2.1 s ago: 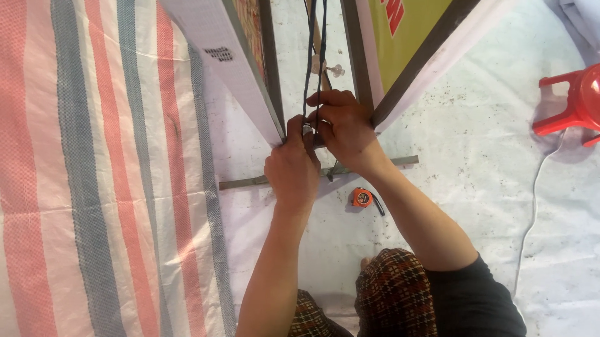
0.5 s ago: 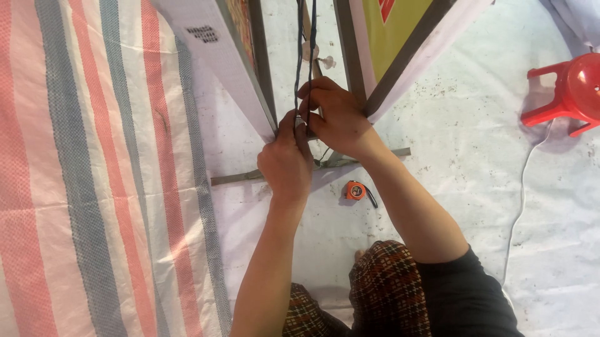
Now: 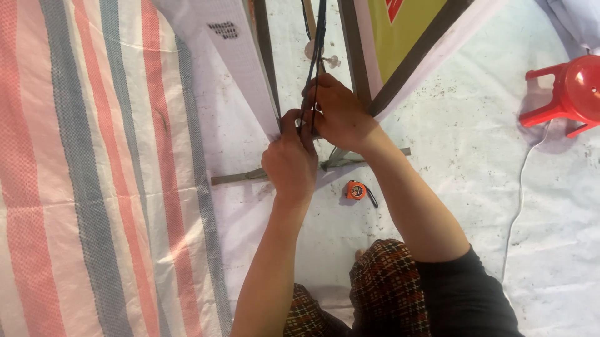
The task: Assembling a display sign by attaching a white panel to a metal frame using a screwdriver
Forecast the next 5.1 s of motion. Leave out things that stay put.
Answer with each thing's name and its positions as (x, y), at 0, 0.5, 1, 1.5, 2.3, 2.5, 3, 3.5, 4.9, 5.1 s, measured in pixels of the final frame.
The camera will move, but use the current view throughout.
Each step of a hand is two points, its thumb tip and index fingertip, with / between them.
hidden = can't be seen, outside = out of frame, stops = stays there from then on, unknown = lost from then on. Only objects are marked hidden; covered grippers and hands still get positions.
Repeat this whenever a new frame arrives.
black light cord with clear bulbs: (314, 54) (321, 55) (329, 66) (332, 61) (326, 60) (328, 62) (329, 72) (331, 79) (324, 75) (325, 69)
left hand: (304, 128)/(299, 115) (308, 127)/(300, 114) (303, 170)/(300, 135) (251, 151)/(242, 139) (265, 167)/(259, 156) (255, 163)/(248, 153) (313, 171)/(319, 168) (334, 140)/(339, 138) (309, 166)/(305, 146) (324, 164)/(321, 147)
right hand: (304, 114)/(309, 115) (301, 113)/(307, 110) (319, 133)/(311, 124) (344, 167)/(342, 155) (314, 180)/(319, 181) (333, 151)/(331, 145) (342, 132)/(334, 105) (352, 147)/(352, 122) (333, 153)/(330, 138) (334, 119)/(326, 107)

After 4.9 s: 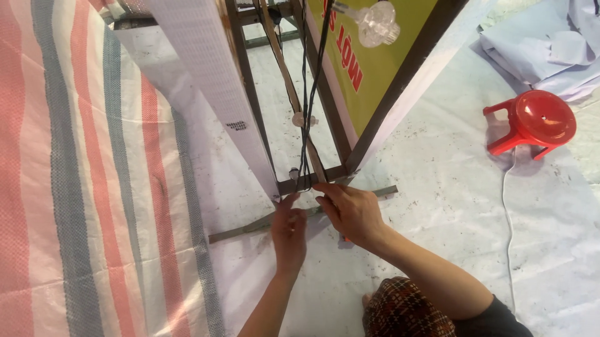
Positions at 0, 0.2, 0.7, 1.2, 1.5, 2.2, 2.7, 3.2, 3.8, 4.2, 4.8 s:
black light cord with clear bulbs: (306, 131) (306, 126) (310, 134) (309, 131) (310, 132) (310, 134) (310, 136) (309, 136) (300, 121) (296, 112) (296, 112)
left hand: (302, 210)/(296, 193) (315, 207)/(311, 192) (326, 213)/(331, 216) (333, 220)/(336, 221) (331, 222)/(336, 224) (338, 230)/(341, 236) (331, 228)/(334, 233) (329, 219)/(334, 223) (313, 213)/(310, 192) (279, 210)/(270, 200) (279, 193)/(263, 174)
right hand: (322, 196)/(317, 183) (319, 166)/(310, 157) (285, 99)/(284, 88) (284, 85)/(294, 67) (300, 89)/(302, 77) (301, 97)/(306, 100) (302, 122)/(315, 136) (322, 181)/(314, 166) (330, 203)/(328, 184) (360, 219)/(361, 223) (353, 242)/(350, 221)

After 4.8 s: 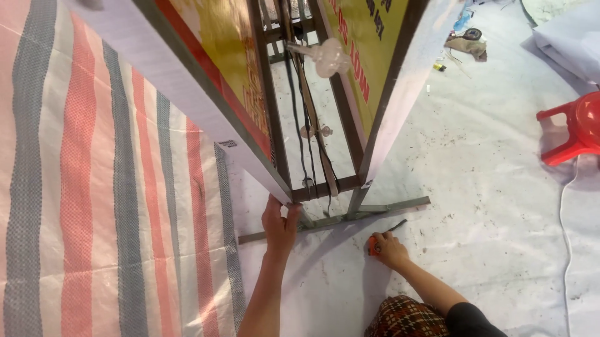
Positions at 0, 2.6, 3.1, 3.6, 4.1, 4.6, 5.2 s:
blue and orange screwdriver: hidden (400, 95) (390, 144) (397, 155) (451, 216) (346, 210) (296, 81)
orange tape measure: (375, 245) (438, 239) stops
right hand: (377, 257)/(374, 236) (384, 123)/(391, 108) (384, 152)/(393, 156) (393, 166)/(402, 155) (458, 245)/(465, 222) (350, 238)/(354, 219) (288, 106)/(297, 77)

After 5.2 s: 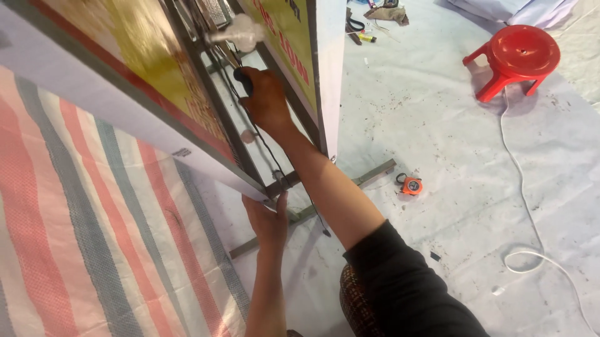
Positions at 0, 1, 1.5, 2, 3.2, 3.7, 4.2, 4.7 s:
left hand: (286, 192)/(246, 180) (274, 197)/(248, 188) (276, 202)/(248, 191) (277, 201)/(251, 194) (282, 202)/(251, 194) (277, 203)/(258, 191) (276, 202)/(259, 183) (273, 203)/(267, 188)
right hand: (241, 101)/(241, 70) (255, 97)/(262, 92) (235, 115)/(236, 103) (227, 115)/(224, 110) (236, 129)/(240, 125) (244, 109)/(234, 87) (232, 113)/(233, 113) (248, 96)/(243, 86)

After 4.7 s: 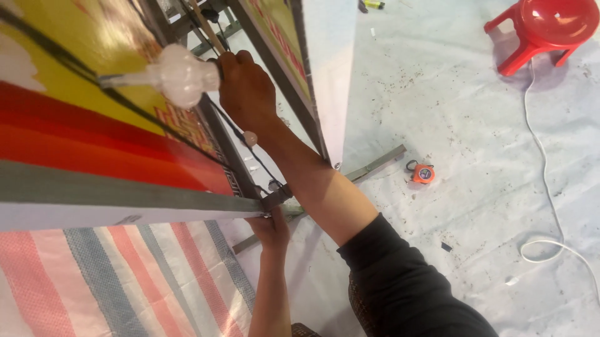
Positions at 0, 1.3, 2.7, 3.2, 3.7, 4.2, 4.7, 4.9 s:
blue and orange screwdriver: (215, 64) (215, 63) (215, 69) (225, 65) (222, 55) (176, 1) (183, 28) (178, 27)
left hand: (269, 202)/(261, 186) (267, 201)/(249, 182) (269, 199)/(250, 183) (270, 203)/(249, 184) (270, 203)/(252, 184) (272, 201)/(252, 189) (271, 200)/(250, 184) (271, 199)/(248, 184)
right hand: (231, 82)/(225, 71) (233, 89)/(219, 59) (218, 82)/(223, 72) (232, 83)/(233, 79) (223, 76)/(229, 54) (178, 14)/outside (190, 40)/(185, 27) (187, 58)/(179, 12)

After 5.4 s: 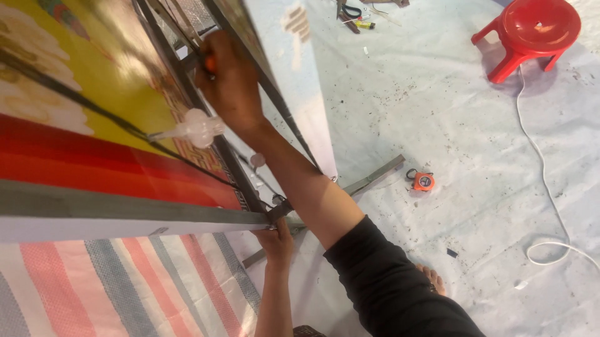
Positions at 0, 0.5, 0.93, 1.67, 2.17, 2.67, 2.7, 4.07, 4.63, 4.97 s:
blue and orange screwdriver: (205, 58) (219, 65) (223, 70) (208, 62) (205, 75) (225, 71) (224, 72) hidden hidden hidden
right hand: (204, 68)/(204, 56) (221, 75)/(225, 63) (223, 80)/(227, 66) (225, 80)/(205, 65) (260, 104)/(255, 112) (227, 89)/(234, 73) (215, 92)/(221, 66) (261, 74)/(272, 48) (319, 93)/(315, 64) (235, 87)/(227, 56)

